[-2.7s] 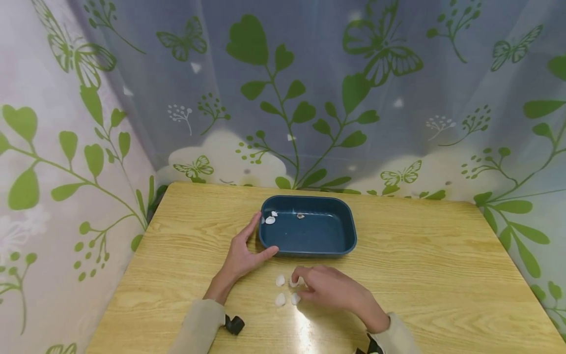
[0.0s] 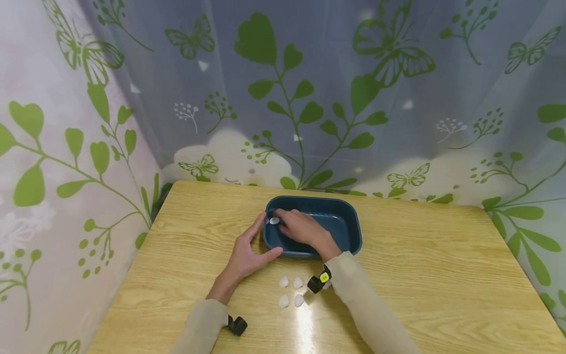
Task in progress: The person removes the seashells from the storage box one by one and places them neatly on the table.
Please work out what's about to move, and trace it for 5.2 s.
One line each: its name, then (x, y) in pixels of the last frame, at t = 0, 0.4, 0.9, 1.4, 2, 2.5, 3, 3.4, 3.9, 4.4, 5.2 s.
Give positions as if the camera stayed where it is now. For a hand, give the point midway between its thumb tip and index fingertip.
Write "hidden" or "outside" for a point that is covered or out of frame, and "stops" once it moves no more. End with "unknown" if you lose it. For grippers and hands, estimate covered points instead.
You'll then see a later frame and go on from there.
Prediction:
white seashell: (274, 220) (274, 224) (274, 228) (275, 230) (284, 237) (286, 235) (288, 232) (288, 233) (289, 233) (292, 234) (295, 234)
right hand: (277, 219) (276, 221) (275, 225) (276, 229) (284, 236) (289, 234) (288, 229) (286, 231) (288, 232) (291, 232) (294, 232)

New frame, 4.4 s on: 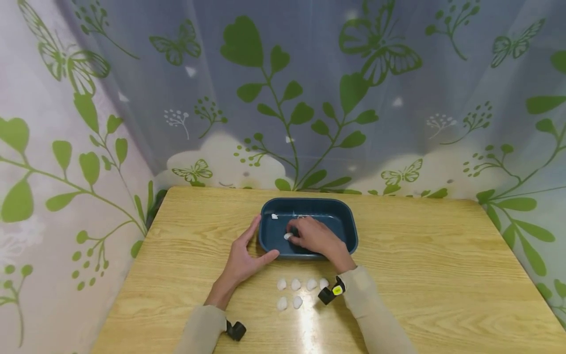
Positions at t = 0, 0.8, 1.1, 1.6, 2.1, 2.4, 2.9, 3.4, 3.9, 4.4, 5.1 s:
white seashell: (287, 236) (291, 236) (290, 236) (291, 237) (292, 235) (295, 237) (301, 244) (305, 251) (309, 266) (312, 292) (312, 300)
right hand: (287, 233) (290, 233) (291, 234) (292, 234) (293, 233) (295, 235) (301, 242) (306, 249) (309, 265) (312, 287) (312, 294)

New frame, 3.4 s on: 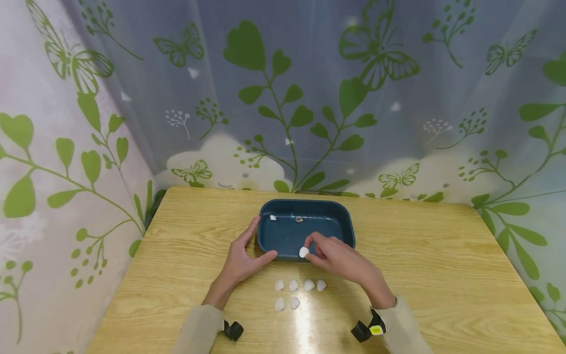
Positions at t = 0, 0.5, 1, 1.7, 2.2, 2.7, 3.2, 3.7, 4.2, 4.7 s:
white seashell: (303, 252) (307, 267) (310, 293) (310, 301) stops
right hand: (304, 249) (307, 265) (310, 288) (309, 295) (303, 264) (304, 233) (296, 221) (286, 219) (274, 220) (277, 230)

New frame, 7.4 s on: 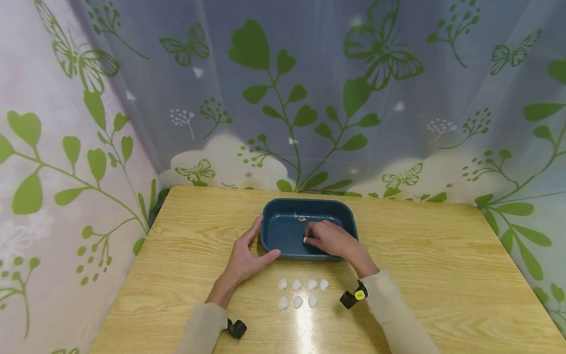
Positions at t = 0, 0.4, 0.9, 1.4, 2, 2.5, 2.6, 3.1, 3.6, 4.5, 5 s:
small white seashell: (305, 240) (313, 239) (327, 252) (335, 270) (336, 283) stops
right hand: (304, 237) (310, 238) (325, 249) (333, 267) (333, 277) (334, 277) (335, 278) (332, 278) (319, 240) (298, 224) (299, 227)

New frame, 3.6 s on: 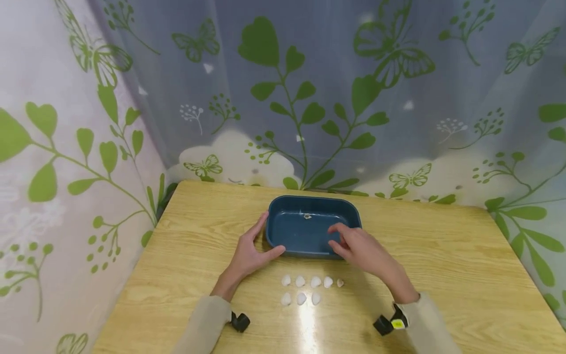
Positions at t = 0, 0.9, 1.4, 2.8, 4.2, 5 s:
small brown and white seashell: (307, 215) (306, 222) (306, 226) (307, 229) (327, 243) (345, 279)
right hand: (324, 238) (303, 222) (305, 225) (307, 227) (324, 242) (343, 275)

